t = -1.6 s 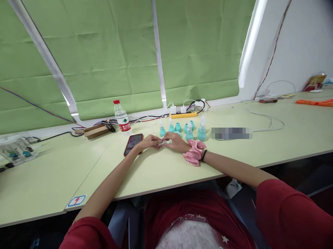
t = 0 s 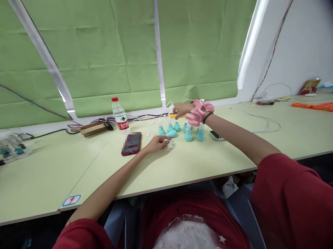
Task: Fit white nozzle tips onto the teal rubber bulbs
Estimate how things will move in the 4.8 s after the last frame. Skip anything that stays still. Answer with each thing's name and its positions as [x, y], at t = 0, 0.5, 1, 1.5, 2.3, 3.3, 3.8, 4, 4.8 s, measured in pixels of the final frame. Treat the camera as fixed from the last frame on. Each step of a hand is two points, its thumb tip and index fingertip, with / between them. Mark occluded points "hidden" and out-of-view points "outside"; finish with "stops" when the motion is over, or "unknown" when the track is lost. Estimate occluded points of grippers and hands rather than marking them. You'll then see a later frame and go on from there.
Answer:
teal rubber bulb: [177, 127] [175, 129] [172, 132] [173, 139] hidden [176, 136] [174, 139] [174, 139] [177, 133]
translucent white nozzle: [169, 141] [164, 136] [160, 129] [167, 137] [172, 141] [169, 134] [167, 139] [167, 138] hidden
left hand: [170, 142]/[172, 141] [166, 138]/[167, 134] [158, 130]/[158, 127] [165, 138]/[167, 137] [170, 139]/[172, 137] [166, 137]/[165, 133] [165, 138]/[167, 140] [166, 138]/[168, 138] [154, 133]/[155, 128]

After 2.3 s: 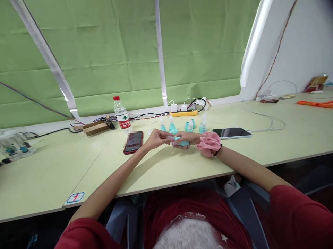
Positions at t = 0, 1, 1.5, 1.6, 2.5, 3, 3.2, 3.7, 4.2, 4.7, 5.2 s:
translucent white nozzle: [173, 140] [171, 132] [168, 137] [168, 137] hidden hidden hidden [182, 126] stops
translucent white nozzle base: hidden hidden hidden hidden hidden hidden hidden [155, 133] [158, 138] [162, 143] [161, 147]
left hand: [172, 138]/[174, 135] [167, 136]/[167, 132] [166, 137]/[168, 138] [167, 136]/[169, 136] [155, 131]/[157, 126] [154, 132]/[158, 125] [155, 127]/[159, 126] [153, 128]/[158, 127] [158, 129]/[160, 130] [159, 138]/[163, 135] [160, 137]/[161, 140]

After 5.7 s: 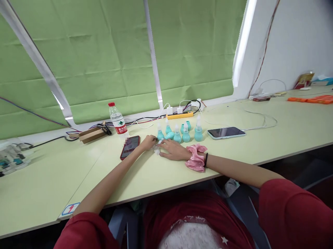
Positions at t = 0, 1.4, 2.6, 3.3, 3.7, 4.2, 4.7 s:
translucent white nozzle base: [157, 151] [166, 150] [163, 147] [163, 147] [163, 144] [160, 145] [159, 147]
left hand: [154, 140]/[157, 141] [153, 152]/[156, 150] [161, 149]/[162, 144] [162, 149]/[163, 146] [162, 146]/[164, 142] [160, 143]/[161, 143] [159, 144]/[161, 143]
right hand: [161, 154]/[157, 146] [167, 154]/[161, 149] [166, 149]/[164, 145] [166, 149]/[164, 145] [165, 146]/[165, 143] [163, 146]/[163, 144] [162, 148]/[162, 144]

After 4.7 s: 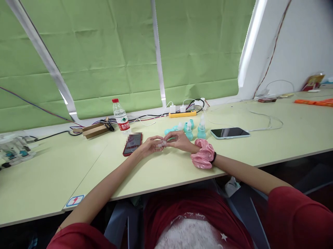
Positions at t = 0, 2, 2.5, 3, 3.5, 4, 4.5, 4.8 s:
teal rubber bulb: [191, 124] [191, 124] [191, 124] [188, 110] [167, 147] [169, 143] [173, 143] [173, 143]
translucent white nozzle base: [162, 145] [152, 134] [156, 134] [156, 136] [156, 132] [161, 136] [166, 140] [166, 141]
left hand: [162, 142]/[163, 140] [154, 131]/[154, 131] [159, 135]/[158, 132] [160, 139]/[159, 134] [158, 134]/[157, 127] [160, 137]/[160, 132] [163, 142]/[166, 140] [167, 144]/[169, 142]

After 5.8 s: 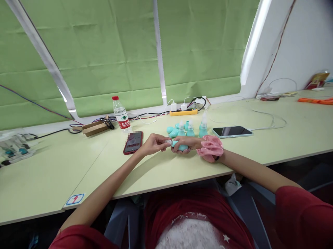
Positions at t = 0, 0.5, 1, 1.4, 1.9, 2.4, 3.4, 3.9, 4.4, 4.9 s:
teal rubber bulb: [180, 146] [178, 136] [182, 130] [180, 131] [176, 138] [175, 139] [177, 136] [181, 143] [165, 132] [153, 124]
translucent white nozzle base: [170, 142] [174, 129] [177, 128] [175, 128] [170, 136] [169, 137] [169, 131] [174, 138] [159, 128] [147, 120]
white nozzle tip: hidden hidden hidden [169, 146] [163, 133] [165, 136] [163, 126] [167, 131] [169, 138] [144, 115]
left hand: [171, 145]/[173, 142] [157, 142]/[156, 138] [173, 146]/[177, 140] [170, 146]/[170, 145] [163, 134]/[162, 130] [164, 137]/[166, 135] [166, 126]/[167, 127] [163, 127]/[167, 128] [169, 132]/[170, 133] [149, 110]/[148, 108]
right hand: [172, 148]/[177, 145] [173, 132]/[174, 133] [174, 129]/[178, 133] [174, 133]/[177, 136] [173, 141]/[176, 142] [172, 141]/[174, 139] [167, 135]/[171, 138] [167, 134]/[169, 139] unknown

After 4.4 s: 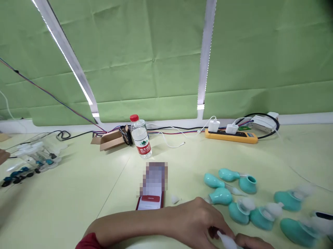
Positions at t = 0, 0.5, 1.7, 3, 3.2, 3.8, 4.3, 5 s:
teal rubber bulb: [214, 217] [188, 180] [188, 175] stops
translucent white nozzle base: [202, 201] [180, 170] [188, 167] stops
white nozzle tip: [224, 239] [174, 161] [187, 163] stops
translucent white nozzle base: hidden [187, 207] [187, 207] [199, 217] [201, 222] [202, 226] [204, 239] [203, 227]
left hand: outside [189, 172]/[186, 164] [188, 236]/[194, 228] [190, 226]/[201, 210] [194, 229]/[199, 214] [194, 228]/[199, 225] [190, 224]/[199, 225] [198, 235]/[204, 220]

